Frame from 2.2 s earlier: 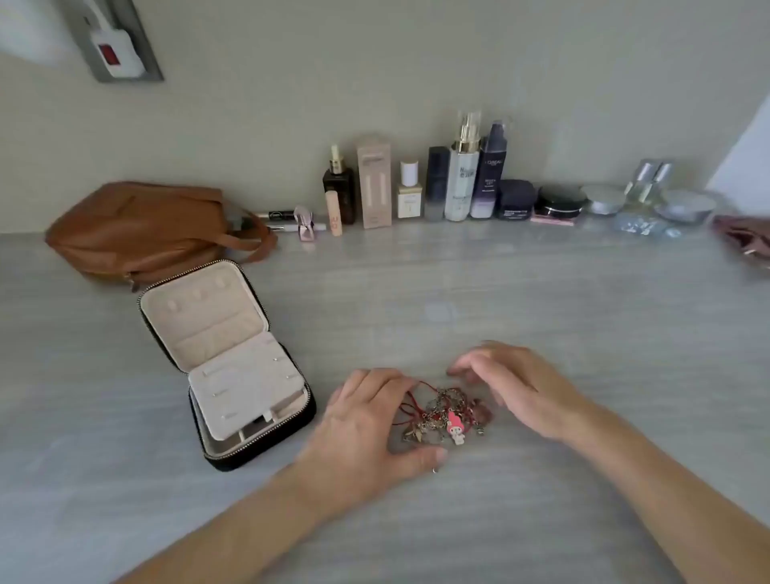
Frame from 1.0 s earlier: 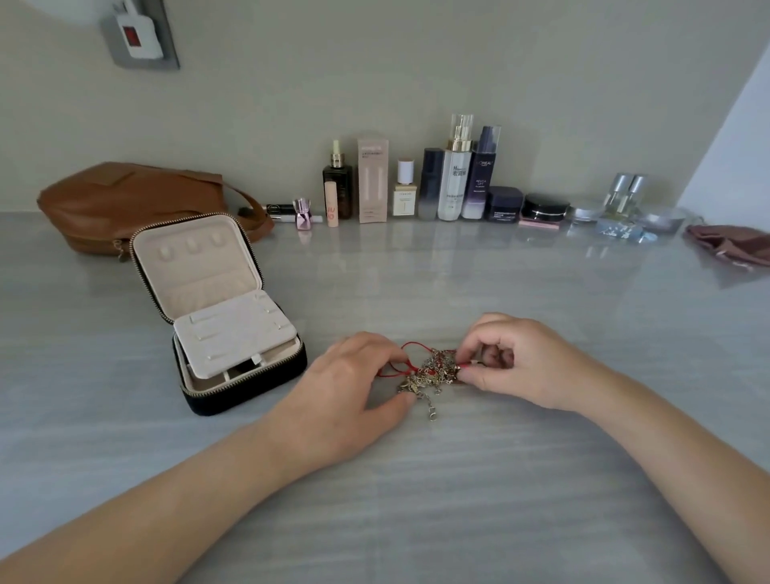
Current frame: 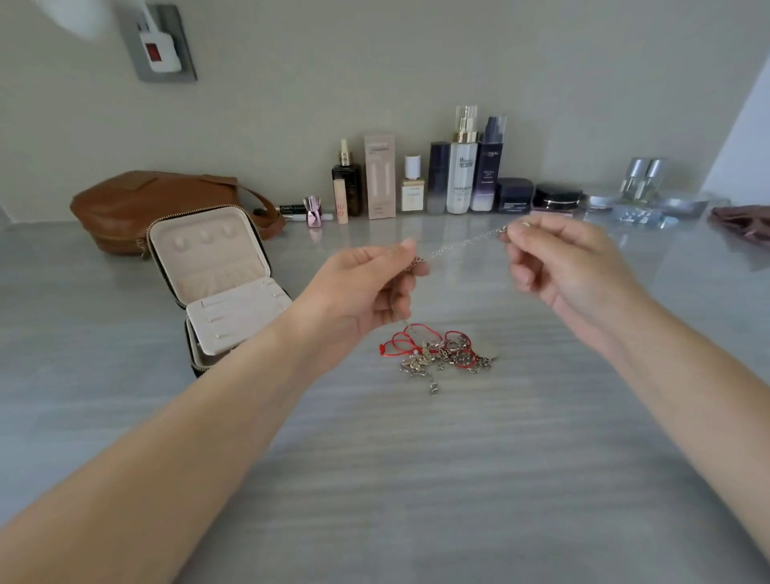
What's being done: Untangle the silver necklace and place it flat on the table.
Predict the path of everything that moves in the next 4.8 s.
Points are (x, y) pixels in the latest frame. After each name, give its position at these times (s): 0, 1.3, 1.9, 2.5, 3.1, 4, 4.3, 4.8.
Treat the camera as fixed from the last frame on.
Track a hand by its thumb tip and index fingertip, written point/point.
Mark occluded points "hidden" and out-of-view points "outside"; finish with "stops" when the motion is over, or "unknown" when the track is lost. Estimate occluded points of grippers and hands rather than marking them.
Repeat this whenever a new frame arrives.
thin necklace with pink pendant: (457, 244) (471, 212) (458, 223) (470, 270) (460, 299) (466, 295) stops
silver necklace with round pendant: (457, 354) (457, 354) (457, 354) (457, 354) (457, 354) (465, 356) (466, 350) (456, 255)
left hand: (418, 240)/(429, 273) (398, 221)/(377, 249) (382, 229)/(363, 256) (366, 270)/(365, 285) (342, 285)/(341, 286) (447, 348)/(442, 335) (429, 322)/(425, 309) (437, 264)/(453, 289)
right hand: (505, 229)/(500, 241) (571, 184)/(570, 184) (587, 185)/(584, 185) (590, 248)/(583, 237) (581, 273)/(573, 277) (473, 357)/(461, 339) (473, 360)/(483, 345) (474, 240)/(476, 244)

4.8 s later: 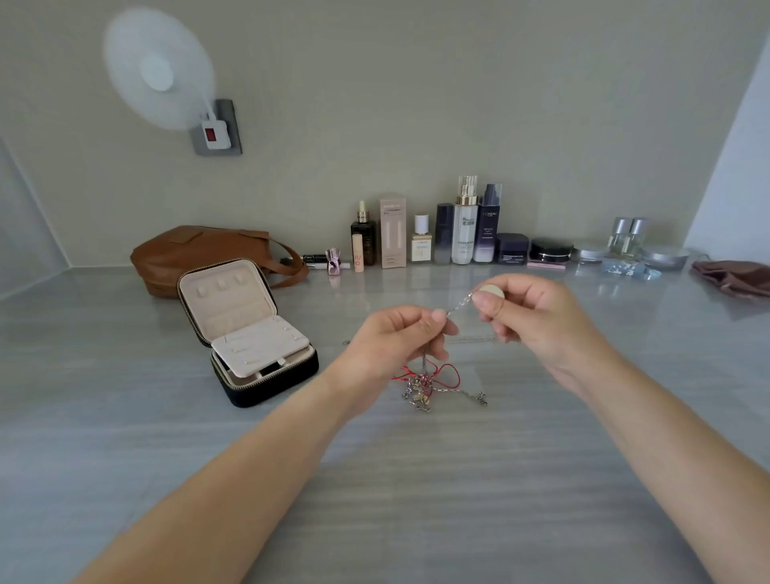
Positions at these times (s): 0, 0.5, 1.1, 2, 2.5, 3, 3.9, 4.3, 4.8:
silver necklace with round pendant: (457, 307) (458, 279) (448, 321) (417, 274) (434, 238) (465, 223) (458, 323) (444, 323) (444, 323)
left hand: (442, 314)/(456, 334) (397, 282)/(403, 296) (403, 327)/(420, 326) (412, 304)/(426, 322) (396, 294)/(412, 314) (393, 306)/(402, 326) (382, 320)/(364, 319) (383, 313)/(380, 312) (418, 365)/(423, 365)
right hand: (472, 296)/(473, 299) (539, 253)/(529, 251) (468, 259)/(465, 265) (433, 211)/(428, 213) (496, 116)/(489, 119) (534, 104)/(531, 105) (536, 306)/(539, 307) (540, 277)/(540, 292) (407, 370)/(422, 372)

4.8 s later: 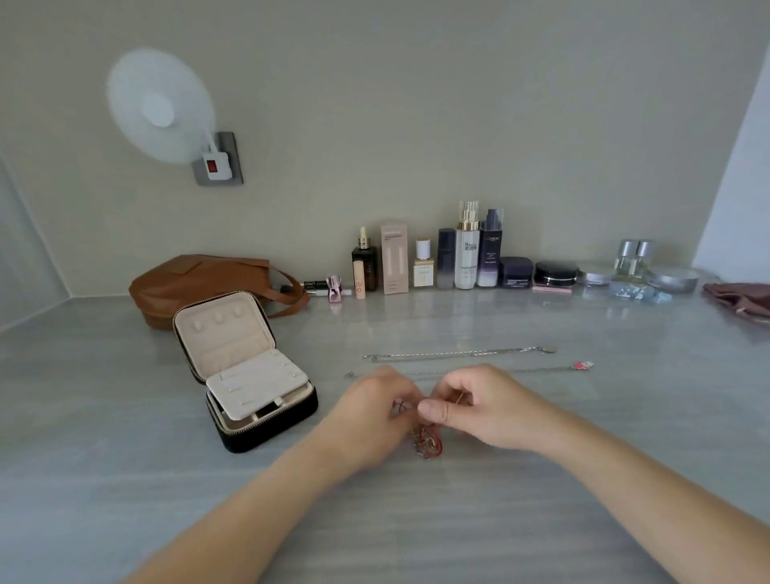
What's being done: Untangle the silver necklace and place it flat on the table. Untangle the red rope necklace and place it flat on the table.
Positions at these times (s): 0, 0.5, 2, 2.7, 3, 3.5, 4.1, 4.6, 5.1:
red rope necklace: (426, 431) (392, 396) (380, 398) (396, 415) (389, 410) (356, 391) (405, 430) (414, 440) (412, 419)
gold chain necklace: (425, 447) (418, 444) (434, 438) (458, 440) (464, 438) (457, 439) (442, 444) (450, 430) (439, 415)
left hand: (422, 404)/(427, 403) (379, 336)/(381, 349) (370, 328)/(382, 348) (418, 361)/(428, 375) (394, 342)/(407, 355) (325, 303)/(341, 314) (431, 431)/(424, 423) (431, 403)/(426, 397) (421, 394)/(423, 399)
right hand: (410, 412)/(427, 414) (444, 360)/(445, 362) (435, 384)/(428, 391) (434, 372)/(433, 385) (450, 351)/(448, 370) (438, 383)/(447, 405) (430, 429)/(432, 429) (432, 394)/(437, 407) (434, 388)/(437, 404)

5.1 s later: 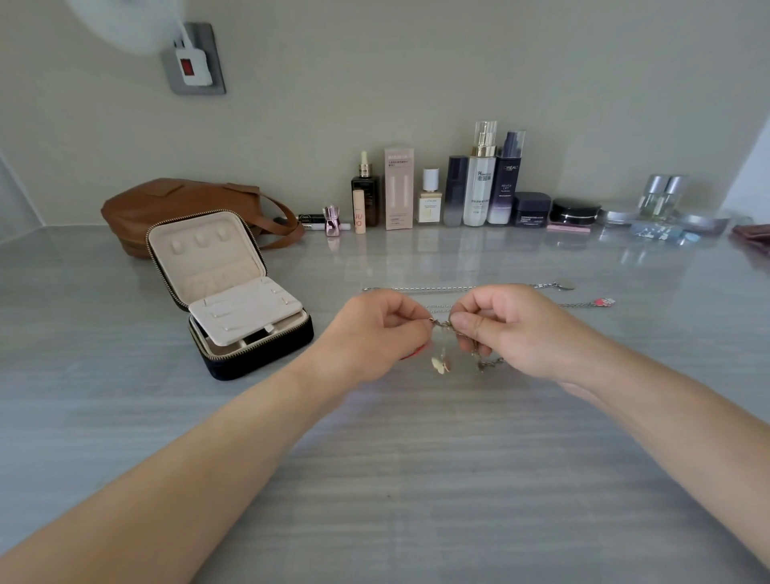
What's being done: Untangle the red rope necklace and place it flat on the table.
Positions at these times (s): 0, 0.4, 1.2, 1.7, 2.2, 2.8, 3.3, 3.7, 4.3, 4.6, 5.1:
red rope necklace: (419, 349) (395, 369) (381, 390) (378, 386) (373, 390) (379, 371) (405, 290) (477, 287) (487, 333) (489, 338) (479, 332)
gold chain necklace: (450, 344) (441, 339) (451, 335) (447, 344) (442, 362) (454, 371) stops
left hand: (430, 323)/(433, 327) (421, 312)/(424, 320) (434, 320)/(432, 334) (429, 323)/(433, 337) (445, 345)/(440, 355) (430, 310)/(432, 331) (393, 291)/(394, 306) (366, 300)/(368, 313) (363, 316)/(372, 316) (396, 327)/(391, 330) (379, 329)/(377, 330)
right hand: (445, 316)/(449, 332) (437, 334)/(430, 323) (438, 325)/(438, 334) (440, 323)/(428, 330) (438, 326)/(428, 333) (447, 296)/(448, 316) (537, 234)/(536, 231) (606, 261)/(605, 264) (616, 321)/(618, 332) (580, 292)/(592, 299) (597, 328)/(607, 319)

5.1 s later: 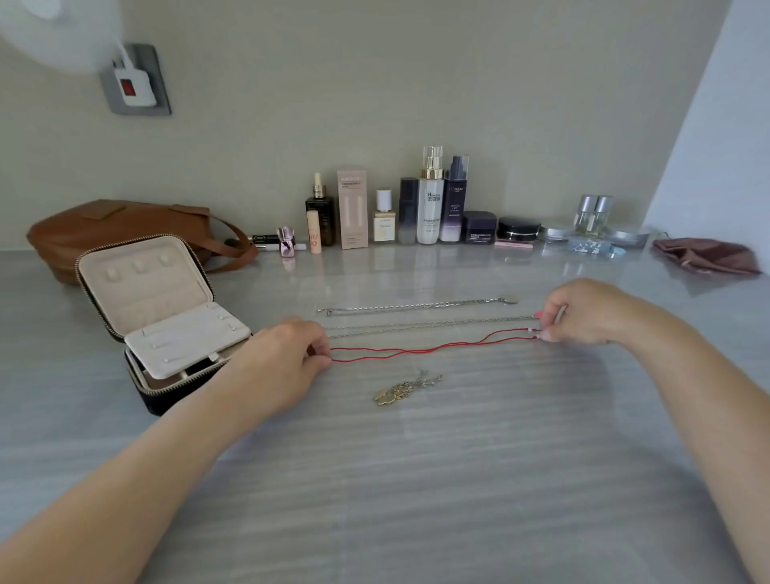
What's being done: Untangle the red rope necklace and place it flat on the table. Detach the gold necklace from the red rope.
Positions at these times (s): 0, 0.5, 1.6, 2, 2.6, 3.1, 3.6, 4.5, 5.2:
red rope necklace: (428, 349) (429, 346) (430, 328) (431, 339) (431, 328) (428, 347) (392, 350) stops
gold chain necklace: (403, 389) (403, 389) (403, 389) (403, 389) (403, 389) (403, 389) (403, 389) (400, 354) (396, 352)
left hand: (331, 351)/(328, 352) (312, 317)/(318, 334) (312, 311)/(320, 323) (311, 328)/(324, 343) (312, 314)/(315, 316) (314, 333)/(303, 333) (378, 348)/(370, 350) (355, 338)/(378, 338) (395, 344)/(389, 355)
right hand: (537, 339)/(545, 331) (543, 337)/(545, 332) (550, 337)/(550, 338) (550, 336)/(551, 337) (549, 335)/(552, 337) (551, 338)/(554, 339) (460, 339)/(465, 331) (404, 348)/(391, 336) (401, 335)/(400, 336)

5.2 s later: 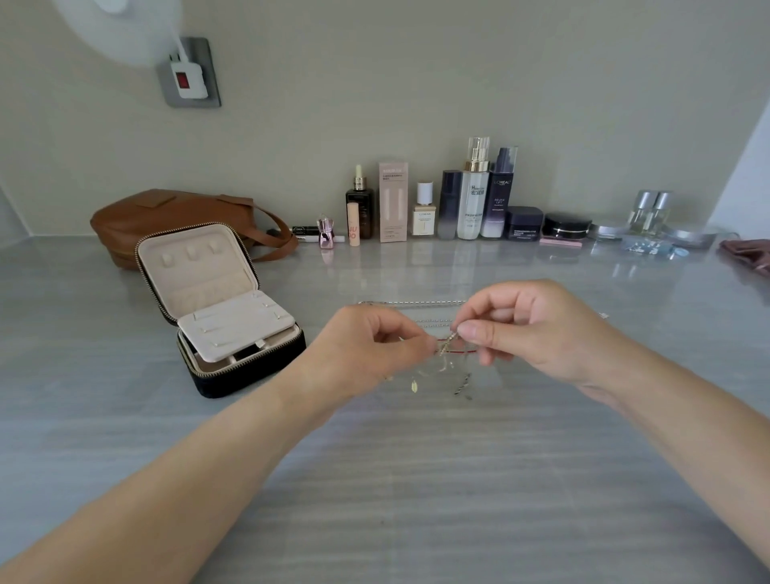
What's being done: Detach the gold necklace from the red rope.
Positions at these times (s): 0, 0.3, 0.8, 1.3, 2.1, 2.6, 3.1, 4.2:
gold chain necklace: (445, 349) (447, 357) (420, 357) (421, 337) (430, 333) (435, 334) (434, 337) (425, 350)
left hand: (445, 340)/(438, 352) (444, 348)/(444, 362) (419, 318)/(425, 327) (409, 310)/(418, 325) (418, 309)/(419, 324) (416, 312)/(420, 326) (426, 321)/(431, 336) (434, 312)/(441, 346)
right hand: (451, 331)/(451, 332) (449, 322)/(449, 326) (446, 344)/(445, 349) (468, 302)/(483, 329) (437, 331)/(438, 333) (444, 329)/(441, 325) (442, 334)/(448, 339) (431, 332)/(426, 343)

